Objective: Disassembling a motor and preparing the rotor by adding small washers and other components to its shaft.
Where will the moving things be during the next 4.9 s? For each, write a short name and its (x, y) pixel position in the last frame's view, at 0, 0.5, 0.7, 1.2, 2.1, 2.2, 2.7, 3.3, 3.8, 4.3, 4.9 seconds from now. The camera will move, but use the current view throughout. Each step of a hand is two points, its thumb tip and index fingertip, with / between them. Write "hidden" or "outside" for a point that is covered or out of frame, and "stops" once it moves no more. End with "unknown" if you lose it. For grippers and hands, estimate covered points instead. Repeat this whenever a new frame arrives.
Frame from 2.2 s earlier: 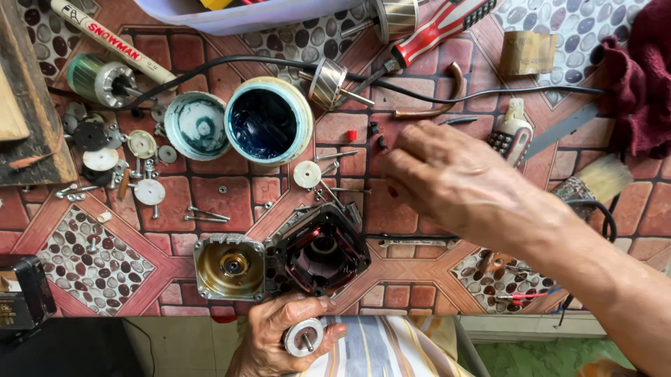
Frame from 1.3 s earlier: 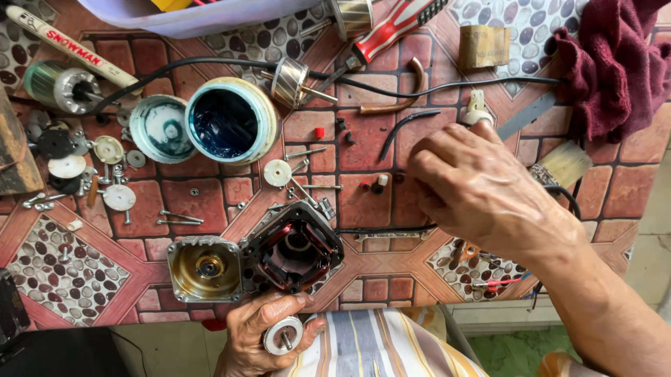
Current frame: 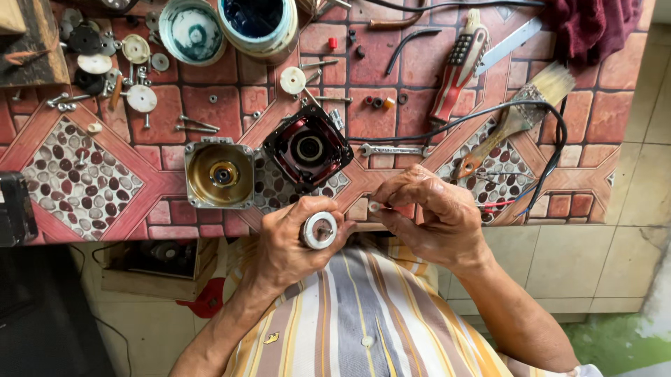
metal motor rotor with shaft: (320, 229) (322, 232) (327, 231) (362, 215) (348, 211) (350, 210) (357, 221) (364, 227) (358, 226) (363, 261) (298, 193)
small white plastic spacer: (374, 207) (361, 209) (439, 96) (362, 64) stops
small red spacer: (368, 101) (368, 101) (368, 101) (368, 101) (381, 187) (382, 198) (367, 220) (370, 224) (369, 224) (373, 259) (308, 188)
left hand: (352, 225)/(341, 209) (350, 227)/(340, 213) (360, 230)/(344, 213) (388, 212)/(383, 186) (373, 206)/(362, 192) (371, 206)/(362, 190) (375, 222)/(370, 200) (354, 216)/(365, 204) (377, 228)/(371, 210) (416, 294)/(403, 245) (358, 231)/(334, 166)
right hand: (371, 212)/(390, 206) (368, 212)/(373, 219) (444, 94)/(445, 94) (428, 78)/(394, 65) (399, 173)/(395, 158) (389, 198)/(382, 182) (371, 219)/(368, 214) (372, 226)/(372, 223) (384, 227)/(381, 214) (382, 239)/(380, 219) (404, 200)/(404, 182)

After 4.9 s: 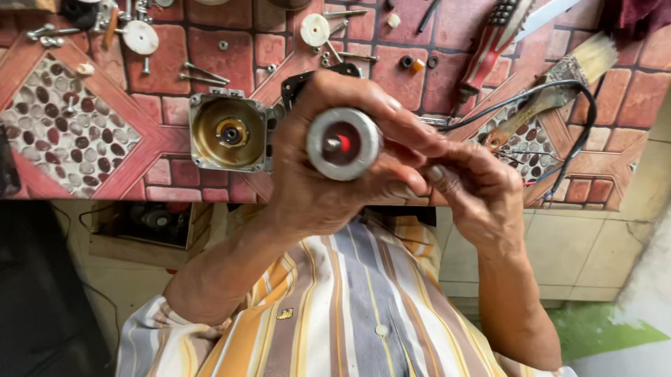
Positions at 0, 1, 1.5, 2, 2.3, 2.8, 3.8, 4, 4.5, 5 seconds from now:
metal motor rotor with shaft: (343, 143) (371, 194) (388, 187) (398, 191) (398, 196) (399, 194) (404, 199) (402, 200) (386, 198) (387, 209)
small red spacer: (343, 143) (371, 191) (373, 181) (379, 184) (379, 189) (381, 188) (385, 192) (383, 194) (366, 192) (366, 205)
left hand: (416, 191)/(388, 113) (413, 243)/(396, 164) (409, 213)/(396, 153) (415, 216)/(407, 157) (415, 224)/(406, 163) (418, 221)/(406, 160) (420, 234)/(414, 167) (417, 237)/(408, 168) (401, 236)/(396, 165) (407, 256)/(396, 178)
right hand: (429, 170)/(430, 151) (404, 196)/(408, 185) (437, 214)/(447, 204) (432, 220)/(442, 211) (434, 222)/(444, 210) (428, 216)/(444, 212) (421, 217)/(431, 209) (415, 228)/(438, 206) (421, 220)/(434, 210) (446, 46)/(447, 31)

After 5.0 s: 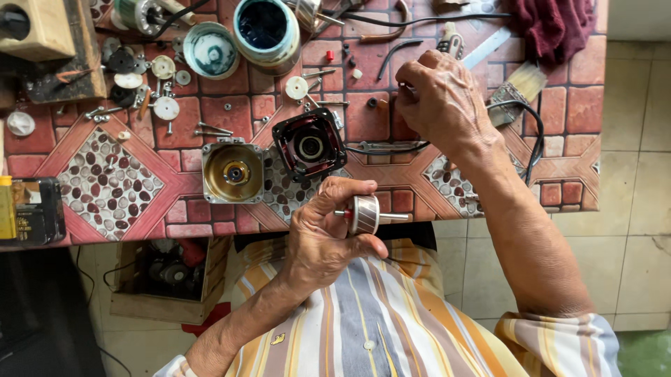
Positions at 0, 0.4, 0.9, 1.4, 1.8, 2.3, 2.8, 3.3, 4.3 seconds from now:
metal motor rotor with shaft: (364, 215) (368, 209) (378, 202) (356, 214) (356, 234) (346, 237) (328, 219) (348, 236) (342, 226)
small red spacer: (347, 214) (353, 210) (361, 204) hidden hidden hidden (324, 213) (356, 234) hidden
small red spacer: hidden hidden hidden (365, 209) (365, 228) (380, 204) (391, 184) stops
left hand: (384, 251)/(368, 190) (398, 247)/(374, 179) (402, 244)/(351, 173) (369, 244)/(348, 197) (370, 261)/(348, 214) (359, 259)/(338, 218) (335, 241)/(325, 200) (361, 253)/(352, 207) (348, 246)/(343, 213)
right hand: (403, 91)/(402, 80) (416, 178)/(411, 152) (407, 208)/(405, 193) (386, 217)/(382, 212) (373, 243)/(377, 220) (380, 233)/(384, 228) (405, 197)/(402, 179) (363, 236)/(364, 223) (413, 193)/(412, 181)

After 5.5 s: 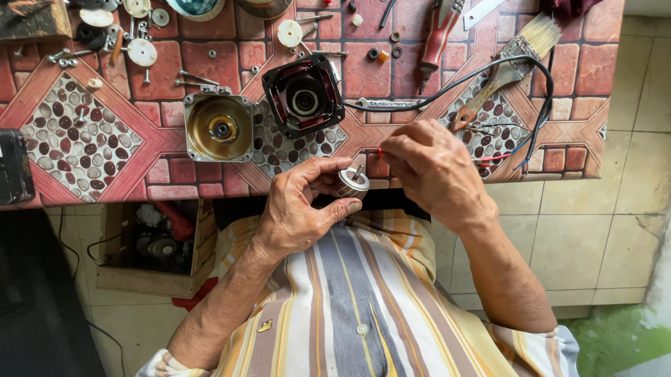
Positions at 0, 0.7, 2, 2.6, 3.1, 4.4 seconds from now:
metal motor rotor with shaft: (352, 183) (353, 188) (356, 189) (357, 179) (359, 185) (366, 172)
small red spacer: hidden (425, 132) (425, 132) (425, 132) hidden (406, 168)
small red spacer: (380, 153) (375, 175) (365, 186) (358, 171) (347, 182) hidden
left hand: (362, 204)/(350, 163) (358, 205)/(358, 163) (361, 208)/(361, 166) (358, 194)/(355, 162) (367, 210)/(365, 164) (382, 199)/(366, 152)
right hand: (389, 154)/(384, 149) (384, 179)/(376, 171) (377, 182)/(369, 179) (450, 139)/(447, 125) (423, 133)/(429, 132) (406, 177)/(419, 174)

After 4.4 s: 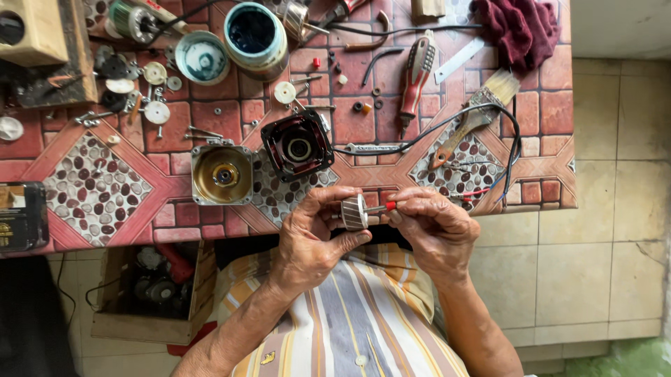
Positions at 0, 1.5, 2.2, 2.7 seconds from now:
metal motor rotor with shaft: (354, 212) (348, 202) (282, 140) (276, 144)
small red spacer: (390, 206) (361, 200) (283, 140) hidden
left hand: (370, 236)/(353, 193) (363, 226)/(344, 179) (276, 187)/(225, 142) (272, 194)/(229, 152)
right hand: (391, 214)/(403, 211) (374, 201)/(372, 189) (286, 132)/(294, 131) (279, 139)/(288, 139)

